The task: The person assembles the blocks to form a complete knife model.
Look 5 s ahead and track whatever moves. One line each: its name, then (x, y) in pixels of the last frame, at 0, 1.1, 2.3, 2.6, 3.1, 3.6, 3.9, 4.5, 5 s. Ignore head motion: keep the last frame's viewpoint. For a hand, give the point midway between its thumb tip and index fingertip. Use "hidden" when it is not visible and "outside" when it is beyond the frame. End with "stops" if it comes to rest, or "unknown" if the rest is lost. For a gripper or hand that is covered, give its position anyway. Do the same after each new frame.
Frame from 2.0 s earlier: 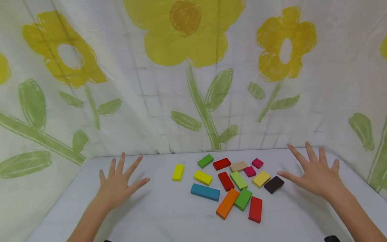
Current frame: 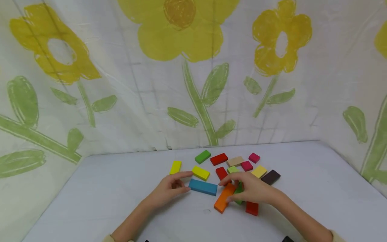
long blue block: (203, 187) (197, 185) (191, 184) stops
long orange block: (225, 198) (224, 195) (221, 183) stops
left hand: (189, 182) (186, 185) (180, 184) stops
right hand: (221, 193) (220, 195) (219, 184) (220, 182) (220, 182) (219, 182) (220, 181) (236, 185) (238, 189)

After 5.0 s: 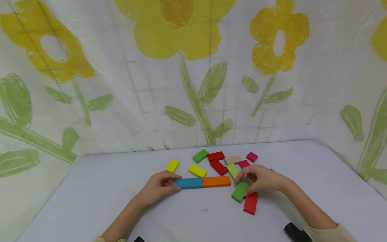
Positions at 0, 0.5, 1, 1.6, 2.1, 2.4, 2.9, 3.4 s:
green block: (241, 192) (241, 189) (244, 183) (244, 177) (241, 179) stops
right hand: (236, 188) (238, 187) (242, 182) (242, 178) (240, 179) stops

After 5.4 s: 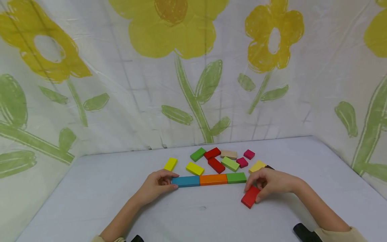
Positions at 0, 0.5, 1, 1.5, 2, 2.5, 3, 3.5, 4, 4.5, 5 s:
wide red block: (251, 196) (256, 190) (258, 182) (256, 177) stops
pale yellow block: (257, 167) (257, 167) (258, 161) stops
dark brown block: (269, 167) (272, 163) stops
right hand: (248, 195) (254, 189) (256, 182) (254, 177) (252, 176) (252, 177) (252, 177) (252, 177) (251, 177) (250, 172) (221, 164)

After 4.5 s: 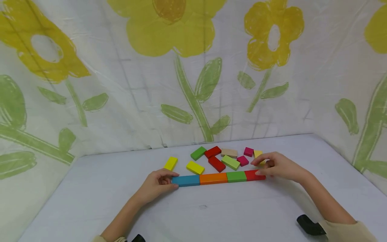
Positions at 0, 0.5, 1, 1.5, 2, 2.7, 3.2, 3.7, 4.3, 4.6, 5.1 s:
bright yellow block: (171, 163) (171, 163) (171, 163) (171, 163) (171, 164) (171, 162) (176, 160) (186, 159) (209, 163) (222, 163) (247, 165)
right hand: (251, 170) (221, 163) (192, 158) (173, 158) (168, 163) (169, 163) (173, 160) (184, 160) (207, 164) (219, 164) (245, 166)

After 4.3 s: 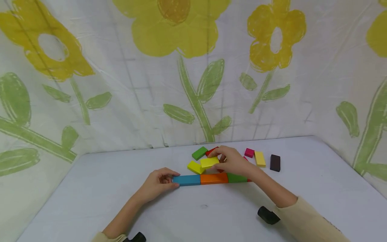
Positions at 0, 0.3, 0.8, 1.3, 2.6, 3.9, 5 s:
bright yellow block: (210, 163) (223, 163) (248, 165) (264, 167) (277, 176) (273, 174) (273, 174)
right hand: (208, 164) (220, 164) (246, 167) (262, 169) (276, 177) (271, 174) (271, 175)

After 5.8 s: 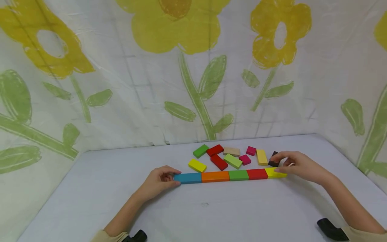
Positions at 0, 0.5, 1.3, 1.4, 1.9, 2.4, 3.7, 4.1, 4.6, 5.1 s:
bright yellow block: (198, 165) (198, 165) (198, 165) (198, 165) (197, 165) (197, 165) (209, 169) (218, 176) (223, 184) (223, 189)
right hand: (271, 167) (248, 160) (205, 159) (201, 160) (193, 165) (193, 166) (205, 168) (214, 175) (219, 183) (218, 189)

